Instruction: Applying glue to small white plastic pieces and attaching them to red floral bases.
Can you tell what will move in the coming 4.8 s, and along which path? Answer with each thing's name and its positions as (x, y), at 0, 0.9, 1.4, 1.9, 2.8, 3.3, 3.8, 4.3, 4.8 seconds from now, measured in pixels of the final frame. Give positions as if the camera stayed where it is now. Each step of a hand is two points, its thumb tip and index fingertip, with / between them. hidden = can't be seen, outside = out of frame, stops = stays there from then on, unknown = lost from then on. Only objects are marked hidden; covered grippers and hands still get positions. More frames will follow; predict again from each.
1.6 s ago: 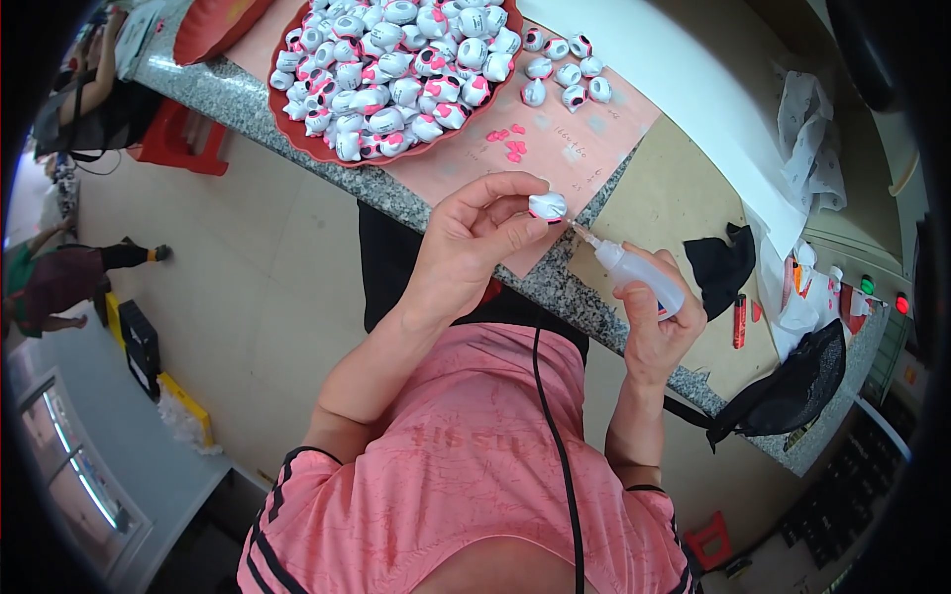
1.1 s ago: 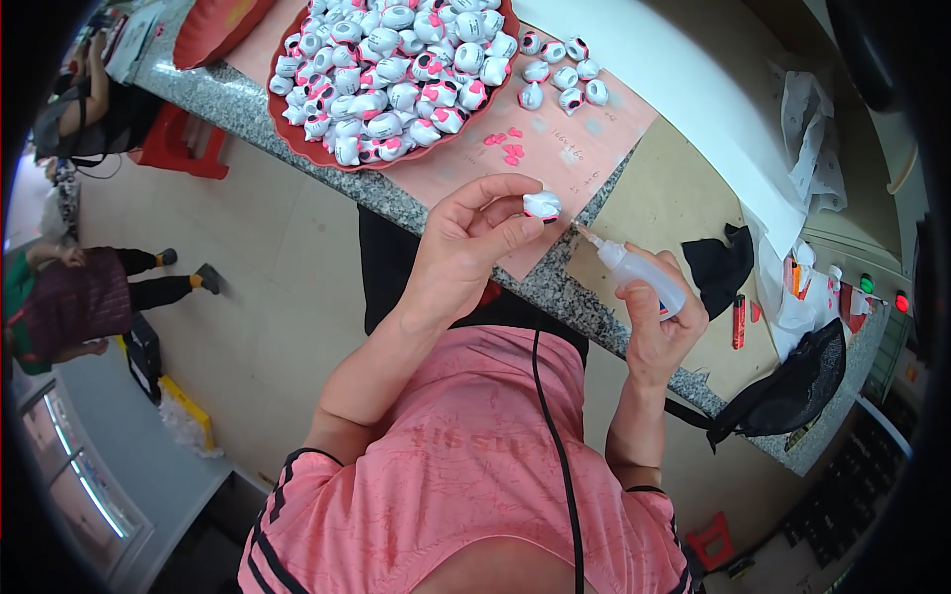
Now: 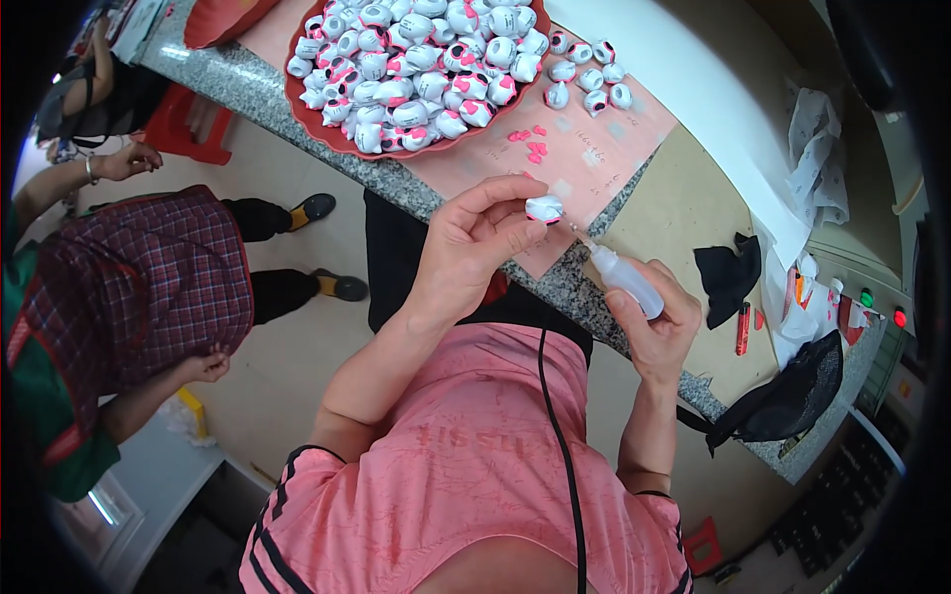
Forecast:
translucent glue bottle: (626, 281) (704, 219) stops
small white plastic piece: (544, 209) (531, 237) (508, 234) (542, 248) (518, 204) hidden hidden hidden hidden
tiny pink plastic part: hidden hidden (543, 198) (554, 259) (532, 202) hidden hidden hidden hidden
left hand: (539, 230)/(541, 184) (532, 255)/(538, 221) (506, 250)/(506, 217) (539, 265)/(540, 232) (521, 213)/(513, 180) (425, 62)/(407, 28) (536, 186)/(523, 130) (551, 189)/(545, 158) (553, 162)/(546, 130)
right hand: (612, 292)/(623, 262) (682, 239)/(702, 232) (559, 211)/(558, 196) (575, 268)/(572, 255) (615, 178)/(611, 150) (711, 260)/(732, 244) (692, 220)/(708, 206) stops

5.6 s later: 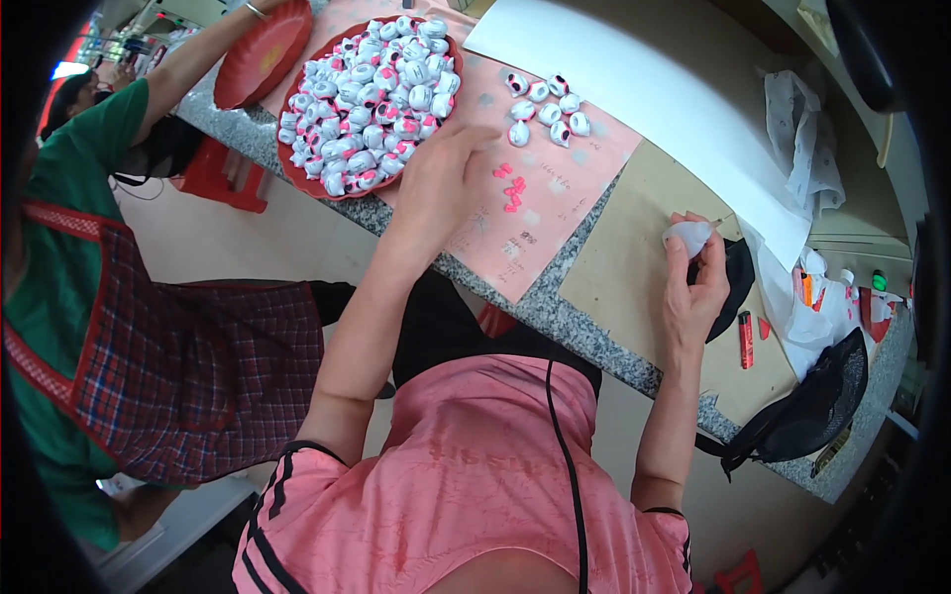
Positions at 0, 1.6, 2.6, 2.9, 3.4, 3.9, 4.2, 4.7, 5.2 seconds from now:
translucent glue bottle: (688, 236) hidden (689, 243) (691, 244) (693, 245) (697, 246) (696, 246) (675, 256) (630, 281)
small white plastic piece: (559, 86) (559, 86) (559, 86) (559, 86) (559, 86) (554, 87) (528, 71) (501, 205) (513, 235)
small white plastic piece: (538, 91) (538, 91) (538, 91) (538, 91) (538, 91) (537, 75) (511, 79) (506, 157) (496, 264)
left hand: (495, 172)/(493, 136) (496, 208)/(514, 188) (563, 138)/(554, 112) (577, 147)/(571, 121) (591, 151)/(590, 125) (547, 97)/(545, 71) (537, 81)/(530, 54) (499, 202)/(512, 176) (499, 240)/(523, 225)

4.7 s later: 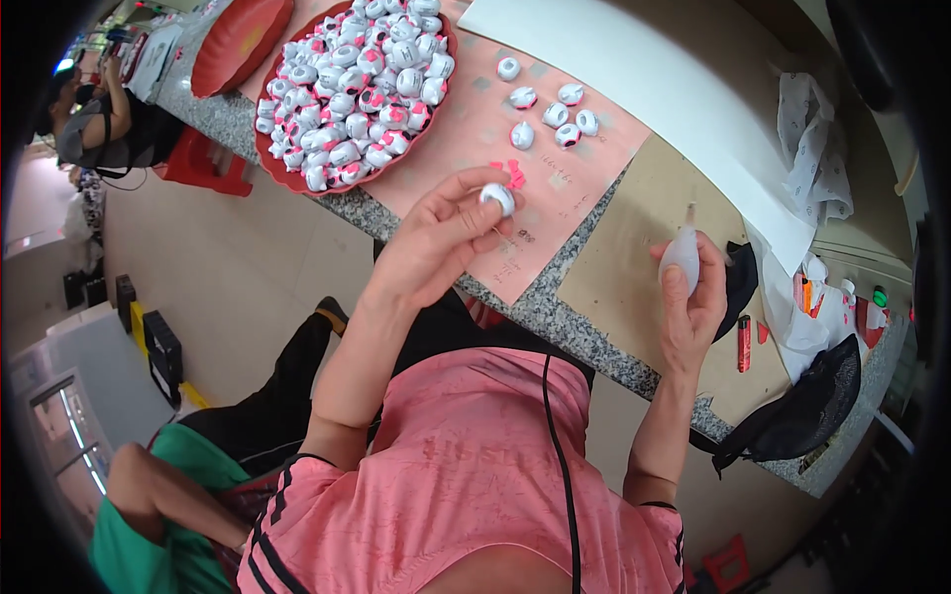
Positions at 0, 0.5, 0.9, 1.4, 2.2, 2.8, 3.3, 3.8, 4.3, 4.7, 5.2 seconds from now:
translucent glue bottle: (682, 260) (637, 288) (645, 286) (635, 308) (635, 301) (664, 283) (680, 221) stops
small white plastic piece: (498, 199) (511, 231) (532, 251) (542, 243) (541, 238) (539, 239) (509, 253) (467, 252) (468, 238) (484, 239) (494, 246)
small white plastic piece: (503, 145) (492, 262) (513, 275) hidden hidden hidden hidden hidden (439, 254) (449, 254) (452, 260)
tiny pink plastic part: hidden hidden hidden hidden hidden hidden hidden (520, 197) (510, 188) (499, 235) (501, 243)
left hand: (495, 196)/(509, 166) (495, 237)/(521, 220) (516, 235)/(540, 233) (528, 246)/(550, 221) (528, 244)/(551, 217) (522, 246)/(545, 220) (491, 260)/(513, 233) (453, 257)/(473, 232) (458, 249)/(471, 221) (487, 257)/(479, 221) (496, 264)/(484, 234)
right hand: (678, 264)/(688, 231) (615, 295)/(636, 260) (625, 294)/(641, 255) (625, 312)/(629, 279) (622, 301)/(628, 274) (635, 290)/(654, 256) (668, 221)/(699, 203) (536, 206)/(535, 192) (526, 194)/(527, 184) (520, 246)/(518, 233) (517, 264)/(512, 246)

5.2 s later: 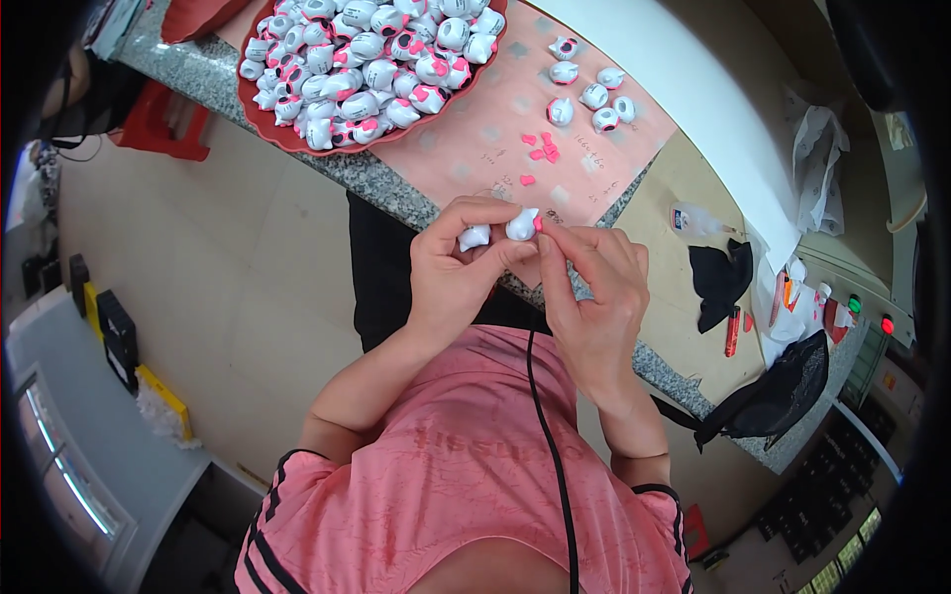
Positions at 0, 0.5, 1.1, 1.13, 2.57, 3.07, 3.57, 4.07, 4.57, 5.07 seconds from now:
translucent glue bottle: (692, 221) (692, 221) (692, 221) (692, 221) (652, 276) (634, 274) (638, 272) (643, 269) (700, 248) (693, 220)
small white plastic piece: (523, 226) (528, 237) (537, 240) (538, 239) hidden hidden hidden hidden hidden hidden
small white plastic piece: (474, 238) (476, 248) (488, 247) (488, 245) (541, 213) (543, 215) (540, 210) (544, 210) (570, 258) (507, 238)
tiny pink plastic part: (538, 224) (541, 242) (548, 246) (550, 246) hidden hidden hidden hidden hidden hidden
left hand: (522, 245)/(516, 213) (525, 256)/(527, 220) (536, 253)/(541, 223) (535, 249)/(540, 219) (542, 233)/(549, 190) (544, 236)/(555, 194) (541, 232)/(552, 190) (546, 229)/(552, 185) (567, 274)/(581, 239) (509, 257)/(517, 221)
right hand: (554, 248)/(552, 229) (561, 241)/(561, 223) (563, 238)/(567, 230) (565, 236)/(569, 226) (655, 289)/(655, 259) (635, 284)/(636, 260) unknown

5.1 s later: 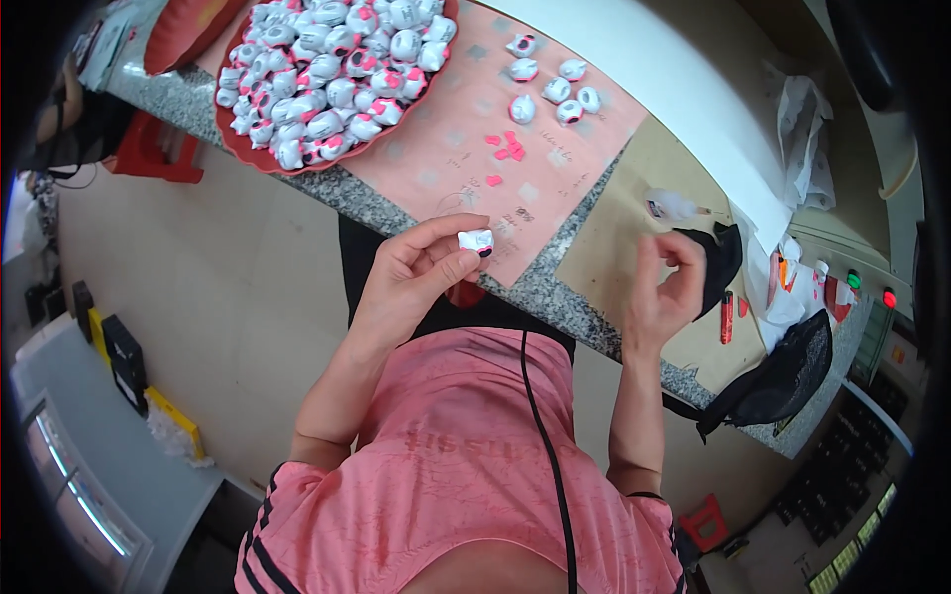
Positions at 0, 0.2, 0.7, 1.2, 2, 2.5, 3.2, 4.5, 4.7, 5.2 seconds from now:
translucent glue bottle: (670, 206) (670, 206) (670, 206) (670, 206) (670, 206) (670, 206) (654, 262) (615, 266) (619, 263) (669, 201)
small white plastic piece: (475, 241) (453, 236) (493, 229) (520, 242) (509, 246) hidden hidden hidden hidden hidden
small white plastic piece: (522, 108) (522, 108) (522, 108) (522, 108) (522, 108) (522, 108) (509, 184) (508, 206) (510, 207) (514, 221)
tiny pink plastic part: (493, 181) (493, 181) (513, 237) (533, 247) hidden hidden hidden hidden hidden hidden
left hand: (478, 258)/(485, 223) (457, 253)/(462, 217) (493, 246)/(498, 210) (517, 256)/(527, 225) (502, 251)/(514, 227) (465, 47)/(463, 16) (520, 206)/(522, 161) (510, 227)/(513, 185) (510, 226)/(514, 186) (513, 235)/(522, 195)
right hand: (637, 232)/(659, 220) (535, 194)/(534, 186) (527, 240)/(531, 216) (545, 244)/(551, 239) (535, 244)/(539, 235) (675, 255)/(710, 239) (628, 269)/(652, 230) (602, 268)/(606, 238) (605, 267)/(611, 236) (653, 208)/(672, 183)

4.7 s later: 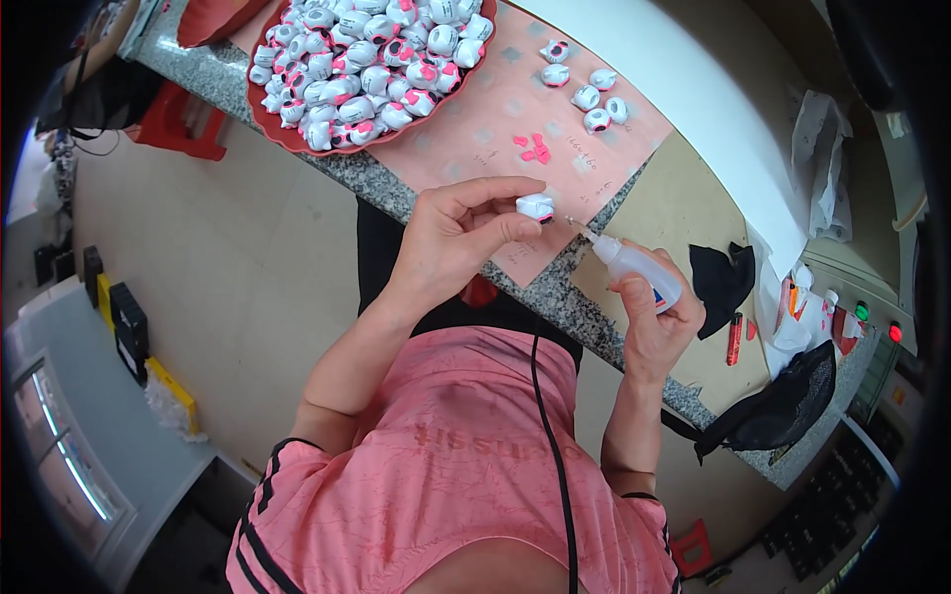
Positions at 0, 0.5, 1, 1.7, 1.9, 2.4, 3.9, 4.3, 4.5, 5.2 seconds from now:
translucent glue bottle: (637, 272) (690, 218) (683, 230) (683, 230) (683, 230) (683, 230) (702, 251) (655, 272) (634, 276) (625, 275)
small white plastic piece: (535, 208) (538, 222) (509, 220) (501, 203) (523, 216) (541, 238) hidden hidden hidden hidden
small white plastic piece: (554, 74) (554, 74) (554, 74) (554, 74) (554, 74) (554, 74) (555, 77) (536, 172) (531, 194) (538, 200)
tiny pink plastic part: hidden hidden hidden (548, 191) (539, 226) (553, 243) hidden hidden hidden hidden
left hand: (533, 226)/(540, 188) (535, 235)/(548, 198) (507, 235)/(515, 198) (498, 220)/(505, 185) (517, 233)/(524, 198) (534, 253)/(544, 224) (551, 89)/(560, 63) (539, 182)/(546, 144) (527, 206)/(536, 171) (533, 212)/(544, 179)
right hand: (623, 276)/(631, 247) (673, 224)/(693, 201) (675, 255)/(712, 252) (554, 196)/(559, 193) (552, 228)/(557, 223) (562, 243)/(569, 237) (681, 252)/(702, 231) (627, 275)/(654, 242) (615, 280)/(633, 241) (612, 276)/(622, 247)

